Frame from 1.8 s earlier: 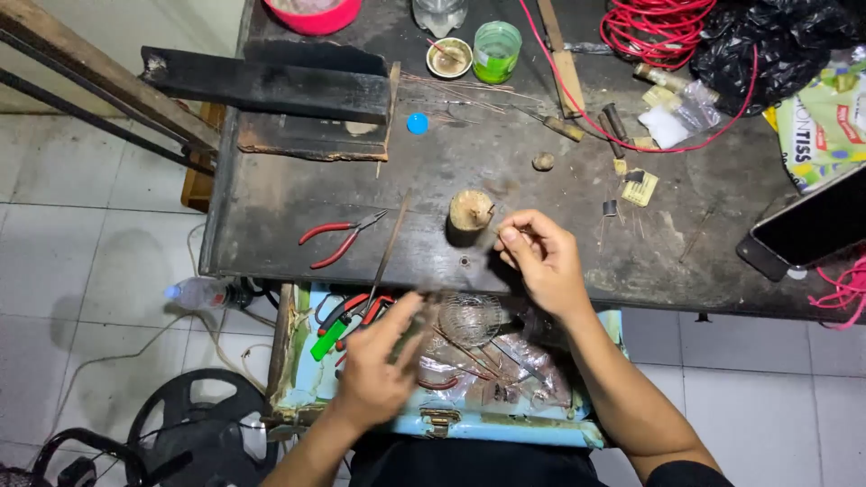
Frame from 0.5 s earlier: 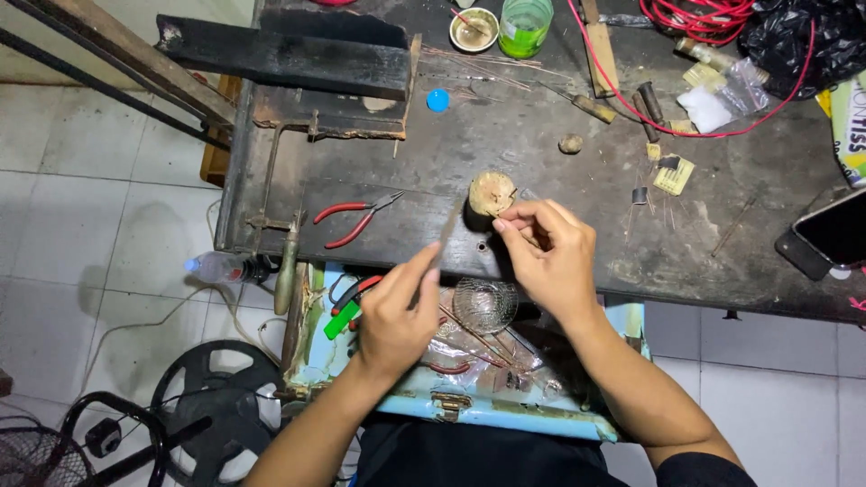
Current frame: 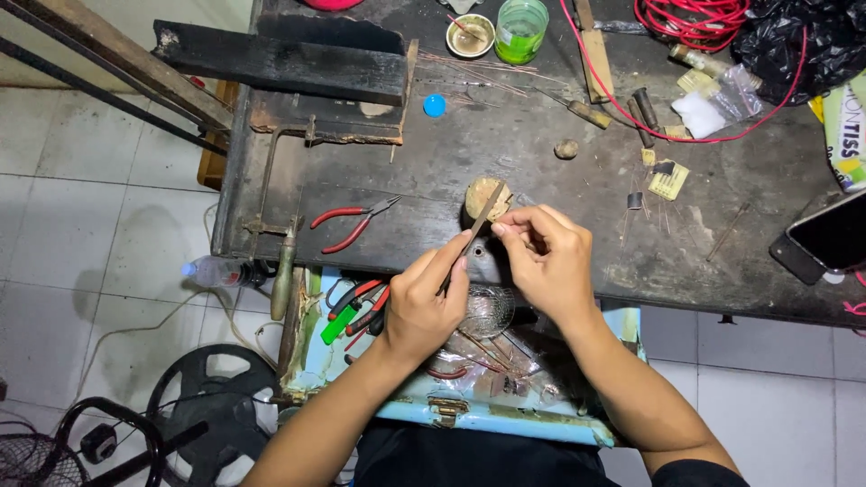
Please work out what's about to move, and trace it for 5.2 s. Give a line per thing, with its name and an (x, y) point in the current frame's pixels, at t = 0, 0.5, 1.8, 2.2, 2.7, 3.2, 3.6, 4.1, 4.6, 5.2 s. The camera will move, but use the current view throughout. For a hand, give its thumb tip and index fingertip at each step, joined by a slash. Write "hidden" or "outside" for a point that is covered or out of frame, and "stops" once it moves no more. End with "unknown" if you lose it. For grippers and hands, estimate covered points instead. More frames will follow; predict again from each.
flat metal file: (471, 234) (452, 258) (454, 248) (477, 223) (464, 240) (470, 230) (474, 227) (394, 247) (386, 237) (389, 237)
left hand: (462, 258)/(476, 234) (442, 283)/(454, 261) (442, 273)/(454, 252) (469, 245)/(482, 220) (456, 261)/(470, 240) (462, 248)/(476, 224) (466, 246)/(479, 224) (398, 260)/(398, 236) (379, 254)/(380, 236) (383, 257)/(382, 239)
right hand: (501, 224)/(500, 225) (503, 224)/(501, 227) (503, 222)/(503, 229) (502, 223)/(502, 230) (506, 221)/(502, 231) (507, 219)/(503, 231) (508, 217)/(504, 230) (514, 223)/(503, 229) (635, 202)/(629, 194) (583, 249)/(579, 238)

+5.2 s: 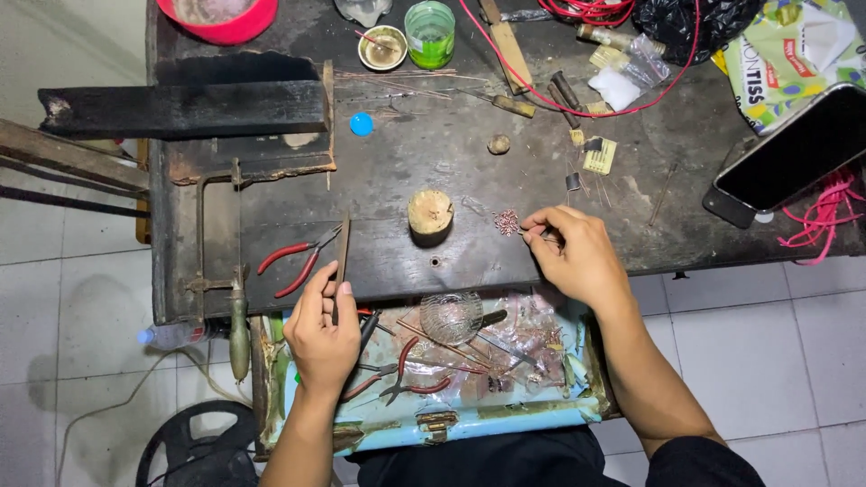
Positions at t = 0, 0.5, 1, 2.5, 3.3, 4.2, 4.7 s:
flat metal file: (341, 266) (343, 267) (392, 276) (441, 273) (437, 276) (414, 281) (414, 291)
thin copper rod: (541, 237) (541, 237) (531, 255) (507, 282) (505, 290) (494, 302) (483, 318)
left hand: (339, 287)/(334, 270) (340, 290)/(335, 272) (412, 306)/(412, 284) (465, 315)/(467, 307) (458, 311)/(461, 307) (435, 311)/(444, 307) (438, 342)/(443, 332)
right hand: (533, 238)/(527, 228) (533, 239)/(527, 232) (515, 251)/(512, 246) (524, 273)/(537, 257) (519, 283)/(536, 271) (504, 298)/(525, 291) (499, 312)/(511, 305)

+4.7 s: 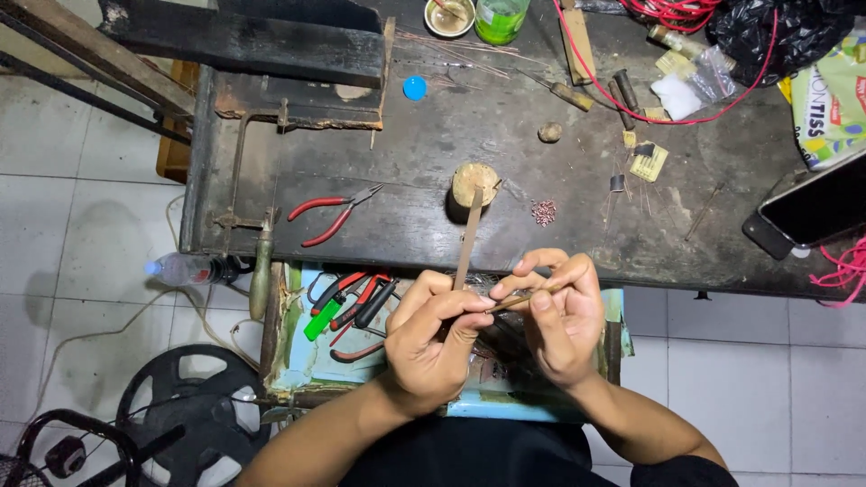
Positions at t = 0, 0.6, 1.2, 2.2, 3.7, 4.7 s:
flat metal file: (464, 257) (458, 258) (472, 250) (471, 254) (448, 256) (459, 223)
thin copper rod: (525, 296) (519, 298) (512, 309) (498, 303) (487, 211) (487, 212)
left hand: (481, 310)/(486, 302) (476, 305)/(481, 295) (484, 305)/(489, 296) (478, 295)/(486, 294) (438, 282)/(446, 255) (448, 249)/(455, 220)
right hand: (538, 295)/(550, 290) (539, 298)/(551, 293) (502, 305)/(503, 295) (496, 299)/(493, 303) (480, 208)/(495, 218) (476, 208)/(487, 213)

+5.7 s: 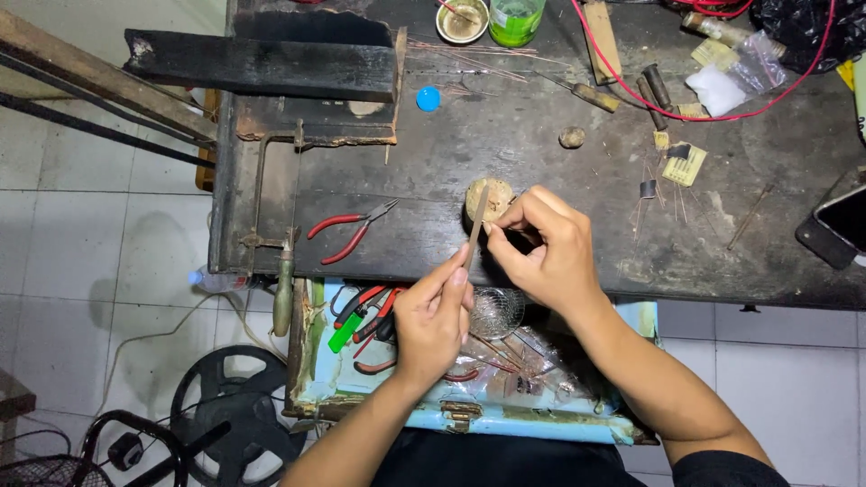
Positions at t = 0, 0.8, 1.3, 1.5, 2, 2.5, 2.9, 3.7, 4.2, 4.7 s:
flat metal file: (472, 243) (478, 213) (465, 242) (468, 247) (465, 246) (471, 233) (470, 236) (481, 249) (472, 261) (480, 265)
thin copper rod: (502, 229) (502, 228) (514, 235) (516, 234) (517, 234) (516, 234) (502, 284) (506, 314) (507, 308) (504, 316)
left hand: (460, 275)/(467, 246) (470, 235)/(477, 208) (451, 275)/(458, 245) (457, 278)/(464, 251) (449, 280)/(458, 254) (459, 256)/(469, 229) (489, 281)/(488, 257) (496, 303)/(508, 287) (491, 304)/(498, 286) (488, 313)/(506, 295)
right hand: (490, 225)/(502, 230) (493, 225)/(504, 226) (501, 228)/(503, 229) (502, 227)/(504, 230) (503, 226)/(504, 227) (503, 227)/(505, 226) (500, 284)/(494, 278) (502, 315)/(511, 295) (509, 312)/(513, 302) (501, 316)/(513, 310)

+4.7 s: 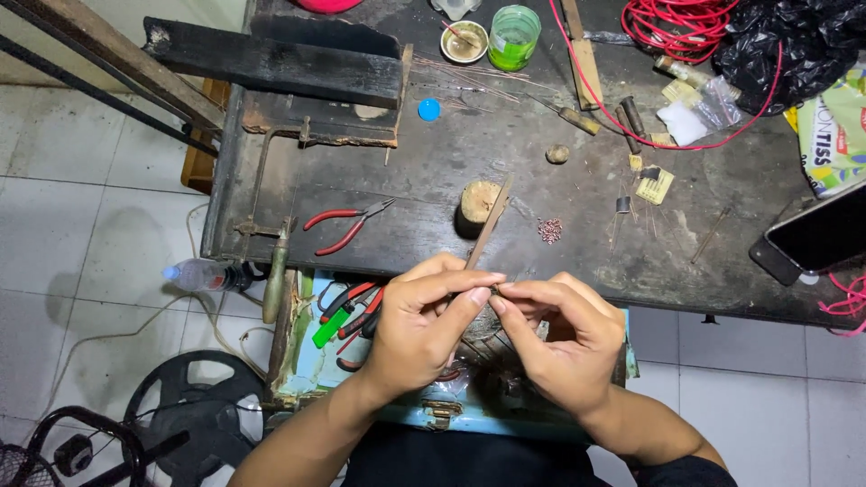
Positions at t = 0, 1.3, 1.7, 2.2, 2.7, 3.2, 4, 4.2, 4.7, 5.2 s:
flat metal file: (479, 248) (500, 246) (497, 250) (494, 253) (447, 260) (457, 257) (466, 234) (470, 229) stops
thin copper rod: (498, 296) (509, 293) (508, 295) (507, 295) (500, 246) (494, 229) stops
left hand: (484, 292)/(501, 276) (495, 282)/(507, 282) (494, 284)/(508, 286) (492, 282)/(511, 285) (431, 278)/(444, 256) (443, 285)/(451, 260) (455, 264)/(461, 239) (459, 254)/(465, 228) (462, 247)/(470, 222) (460, 256)/(468, 231)
right hand: (494, 298)/(506, 291) (493, 295)/(511, 296) (495, 293)/(515, 300) (492, 291)/(516, 296) (493, 234)/(493, 232) (489, 223)/(485, 220) stops

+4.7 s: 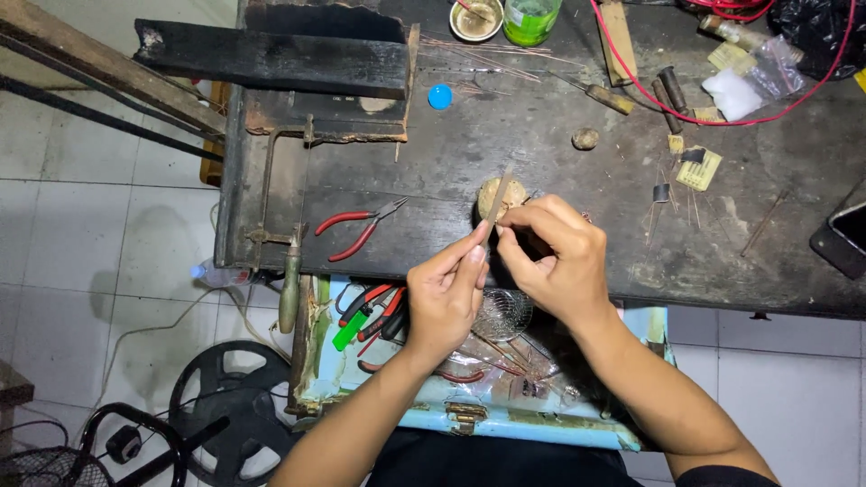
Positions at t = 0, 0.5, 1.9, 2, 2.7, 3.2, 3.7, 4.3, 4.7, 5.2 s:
flat metal file: (489, 226) (487, 230) (479, 239) (477, 239) (492, 228) (482, 231) (506, 247) (497, 245) (492, 247) (482, 271)
thin copper rod: (513, 230) (512, 231) (533, 243) (532, 242) (533, 234) (521, 283) (531, 324) (529, 340) (522, 340) (503, 341)
left hand: (479, 252)/(487, 224) (477, 261)/(486, 235) (468, 275)/(480, 251) (465, 274)/(477, 253) (481, 261)/(495, 235) (500, 275)/(508, 255) (523, 309)/(532, 288) (514, 312)/(517, 290) (511, 314)/(514, 293) (490, 325)/(494, 325)
right hand: (507, 225)/(503, 230) (505, 224)/(500, 229) (513, 230)/(512, 229) (514, 228)/(513, 230) (519, 228)/(521, 233) (518, 268)/(510, 286) (523, 309)/(518, 322) (532, 316)/(513, 326) (520, 318)/(501, 326) (503, 345)/(501, 342)

